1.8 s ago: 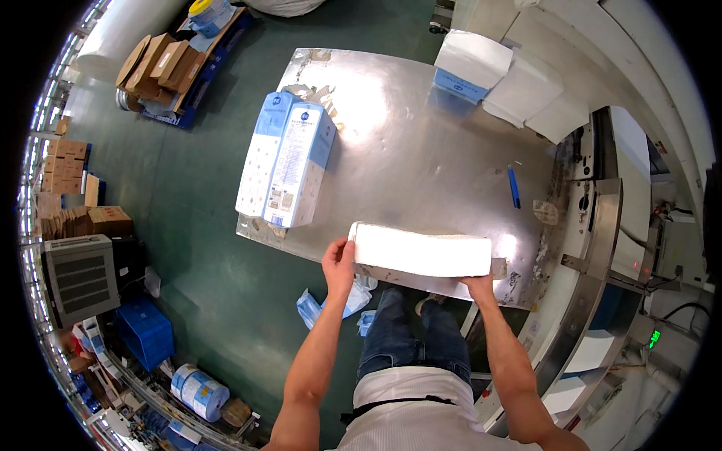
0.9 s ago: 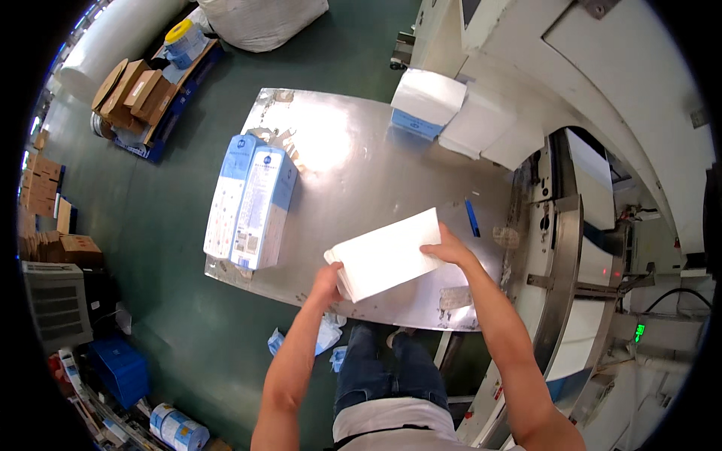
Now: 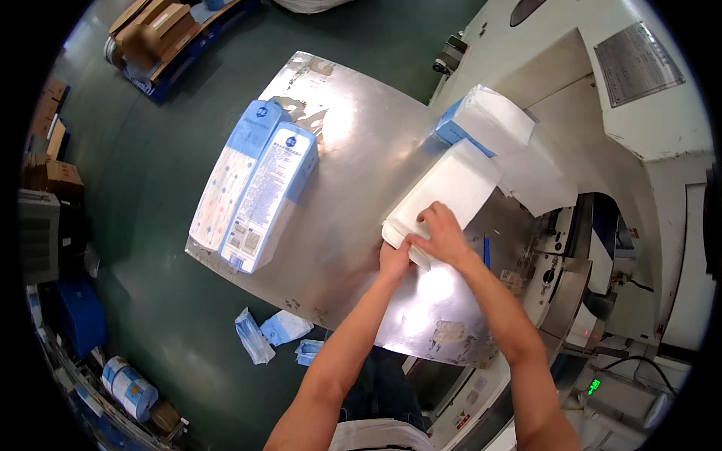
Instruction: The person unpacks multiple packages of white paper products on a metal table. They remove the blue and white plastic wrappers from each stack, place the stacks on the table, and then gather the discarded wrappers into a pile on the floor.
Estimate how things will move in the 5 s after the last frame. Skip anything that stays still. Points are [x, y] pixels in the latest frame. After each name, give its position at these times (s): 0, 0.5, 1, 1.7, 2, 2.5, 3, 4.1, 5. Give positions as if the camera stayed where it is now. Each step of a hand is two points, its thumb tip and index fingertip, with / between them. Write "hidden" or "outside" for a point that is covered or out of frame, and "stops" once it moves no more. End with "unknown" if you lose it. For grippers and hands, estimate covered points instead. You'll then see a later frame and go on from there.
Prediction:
long white tissue stack: [446, 197] [445, 199] [452, 201] [441, 203] [434, 206] [391, 249] [384, 262] [342, 256] [341, 257]
thin bundle of white tissues: [397, 240] [370, 291] [367, 206] [379, 162] stops
left hand: [409, 237]/[405, 232] [364, 292]/[360, 287] [351, 198]/[346, 188] [413, 245]/[399, 236] [410, 241]/[382, 230] [351, 258]/[335, 235] [347, 277]/[333, 252] [391, 298]/[397, 287] [382, 298]/[385, 290]
right hand: [418, 232]/[425, 219] [414, 234]/[419, 222] [410, 233]/[415, 223] [476, 164]/[493, 160] [466, 179]/[480, 174] [428, 266]/[440, 237] [408, 296]/[430, 268] [402, 294]/[402, 271] [549, 190]/[555, 175]

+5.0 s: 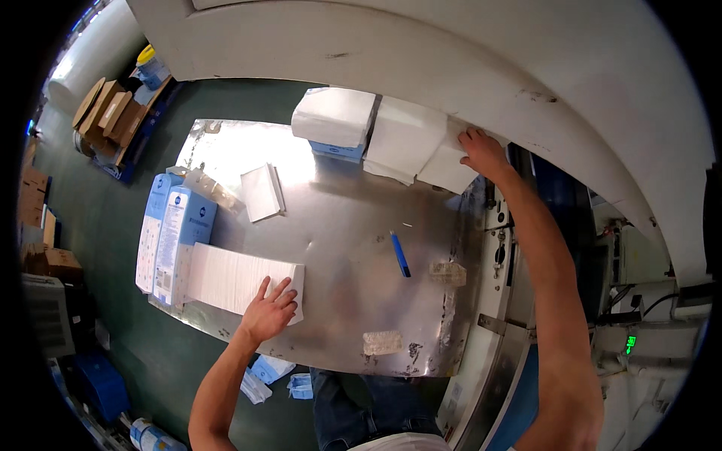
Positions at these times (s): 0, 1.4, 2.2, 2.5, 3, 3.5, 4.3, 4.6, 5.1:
long white tissue stack: [243, 282] [243, 282] [241, 280] [245, 281] [246, 280] [257, 281] [273, 287] [303, 305] [306, 320]
small white tissue stack: hidden [473, 132] [412, 296] [347, 316] [328, 292] [318, 294] [331, 299] [367, 314] [383, 327]
left hand: [291, 315]/[293, 307] [289, 315]/[290, 308] [293, 312]/[294, 304] [295, 315]/[296, 305] [297, 313]/[301, 302] [207, 293]/[207, 296] [237, 269]/[218, 273] [259, 298]/[258, 291] [260, 340]/[242, 302]
right hand: [465, 158]/[464, 139] [466, 149]/[462, 132] [411, 320]/[409, 279] [369, 297]/[341, 293] [324, 293]/[339, 277] [303, 289]/[325, 274] [314, 293]/[335, 278] [345, 308]/[354, 294] [356, 347]/[378, 316]

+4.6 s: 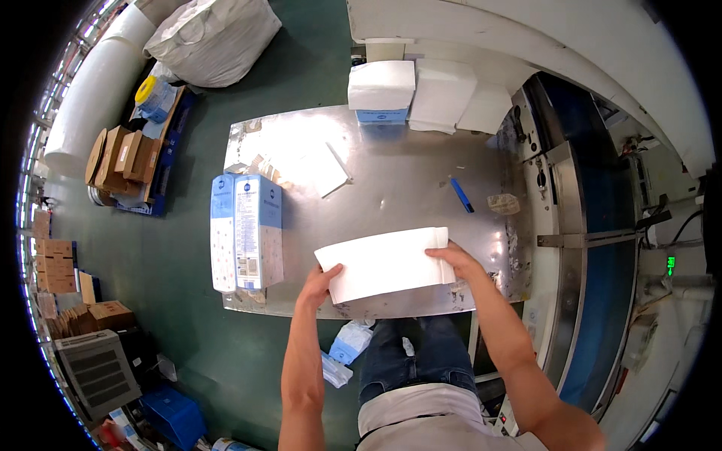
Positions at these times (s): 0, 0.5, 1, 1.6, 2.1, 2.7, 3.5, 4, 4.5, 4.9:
long white tissue stack: [385, 263] [390, 277] [391, 280] [424, 281] [605, 311] [580, 358] [608, 313] hidden hidden hidden
small white tissue stack: [444, 255] [459, 265] [462, 270] [486, 271] hidden hidden hidden hidden hidden hidden
blue and white tissue package wrapper: [258, 231] [258, 231] [258, 231] [258, 231] [258, 231] hidden hidden [260, 226] [284, 229] [356, 284]
left hand: [343, 266]/[337, 263] [350, 309]/[324, 278] [349, 314]/[319, 281] [375, 313]/[371, 291] [584, 329]/[584, 300] [574, 385]/[559, 390] [496, 317]/[488, 311] [301, 256]/[278, 249] [299, 270]/[278, 256] [345, 287]/[341, 296]
right hand: [425, 253]/[427, 242] [439, 291]/[451, 258] [446, 291]/[462, 251] [469, 300]/[490, 257] [631, 334]/[640, 308] [611, 352]/[618, 345] [580, 356]/[583, 353] [500, 329]/[498, 323] [371, 287]/[373, 272] [359, 282]/[371, 282]

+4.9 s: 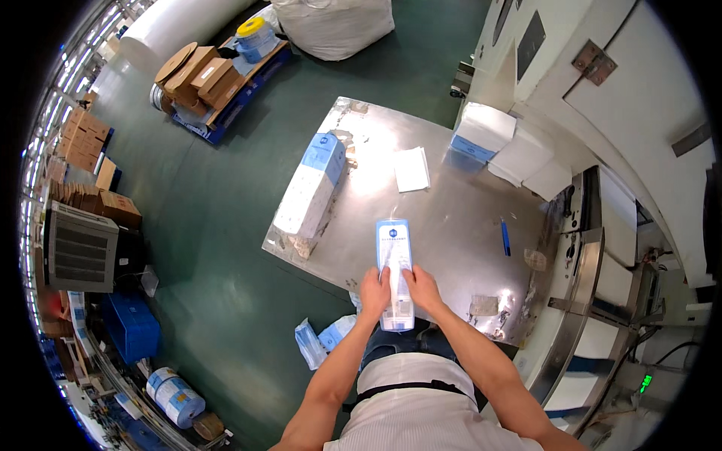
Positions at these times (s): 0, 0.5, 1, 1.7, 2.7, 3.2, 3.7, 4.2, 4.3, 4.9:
blue and white tissue package wrapper: [395, 274] [402, 287] [405, 284] [410, 260] [411, 256] [425, 248] [405, 272] [341, 355] [339, 362] hidden
long white tissue stack: hidden [402, 289] [405, 280] [411, 261] [417, 261] [414, 270] [412, 298] [367, 378] [368, 383] [409, 293]
left hand: [387, 272]/[378, 279] [386, 257]/[388, 229] [386, 247]/[384, 236] [381, 294]/[389, 294] [420, 207]/[417, 212] [387, 217]/[385, 219] [384, 304]/[371, 290] [354, 404]/[337, 390] [354, 411]/[334, 399] [378, 302]/[359, 284]
right hand: [401, 272]/[409, 277] [421, 270]/[424, 243] [424, 257]/[426, 245] [425, 295]/[420, 294] [440, 290]/[413, 296] [447, 287]/[434, 297] [440, 304]/[450, 287] [392, 372]/[388, 324] [395, 374]/[394, 328] [446, 300]/[453, 265]

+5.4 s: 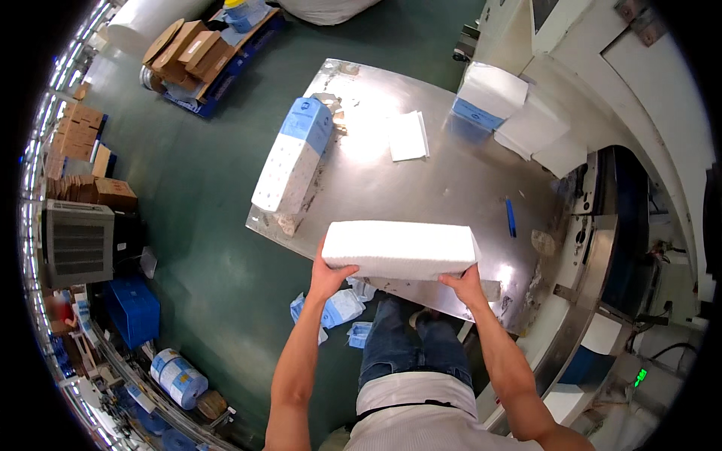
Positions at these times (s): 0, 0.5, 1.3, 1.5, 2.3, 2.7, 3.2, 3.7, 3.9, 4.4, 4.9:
small white tissue stack: hidden hidden hidden hidden hidden [569, 138] [578, 145] [537, 245] [475, 238] [415, 232] hidden
long white tissue stack: [399, 248] [397, 239] [356, 202] [358, 204] [362, 204] [365, 202] [357, 204] [358, 202] [358, 205] [360, 204] [364, 208]
left hand: [358, 269]/[337, 236] [363, 257]/[348, 229] [399, 252]/[417, 237] [408, 247]/[417, 236] [399, 248]/[399, 240] [397, 245]/[398, 237] [396, 247]/[397, 240] [399, 248]/[401, 238] [398, 250]/[399, 241] [391, 236]/[399, 218] [334, 183]/[302, 178]
right hand: [438, 276]/[459, 244] [429, 271]/[446, 246] [403, 248]/[410, 221] [409, 256]/[404, 229] [563, 153]/[564, 135] [569, 151]/[568, 136] [589, 151]/[591, 138] [547, 245]/[534, 227] [514, 236]/[478, 224] [422, 223]/[432, 223] [410, 220]/[428, 219]

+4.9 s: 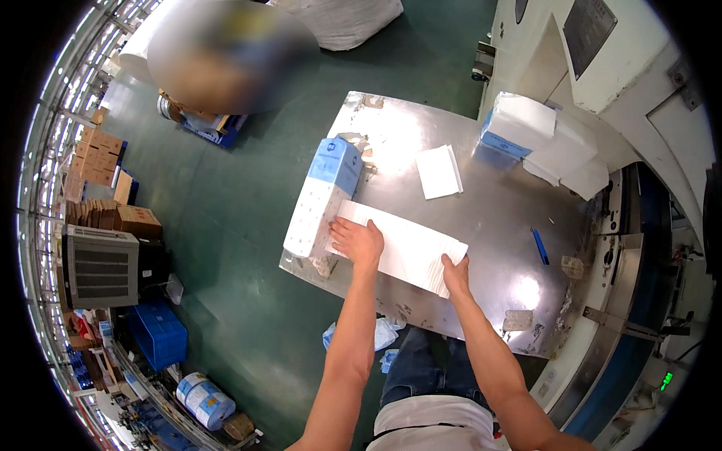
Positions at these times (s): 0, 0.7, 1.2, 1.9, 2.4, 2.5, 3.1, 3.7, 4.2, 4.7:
long white tissue stack: [398, 247] [439, 269] [439, 283] [623, 384] [580, 413] [570, 419] hidden hidden hidden hidden
blue and white tissue package: [323, 197] [323, 197] [323, 197] [323, 197] [323, 197] [323, 197] [336, 191] [433, 278] [439, 303] [439, 313]
left hand: [367, 224]/[335, 220] [396, 261]/[392, 248] [388, 300]/[385, 281] [591, 396]/[600, 370] [573, 418]/[559, 416] [570, 427]/[551, 429] [372, 229]/[340, 203] [431, 299]/[403, 283] [401, 306]/[391, 299] [419, 263]/[431, 242]
right hand: [443, 256]/[460, 253] [480, 279]/[491, 259] [483, 308]/[504, 280] [622, 415]/[642, 403] [597, 412]/[607, 402] [594, 412]/[604, 407] [502, 379]/[503, 371] [441, 285]/[447, 279] [471, 303]/[477, 296] [461, 265]/[453, 255]

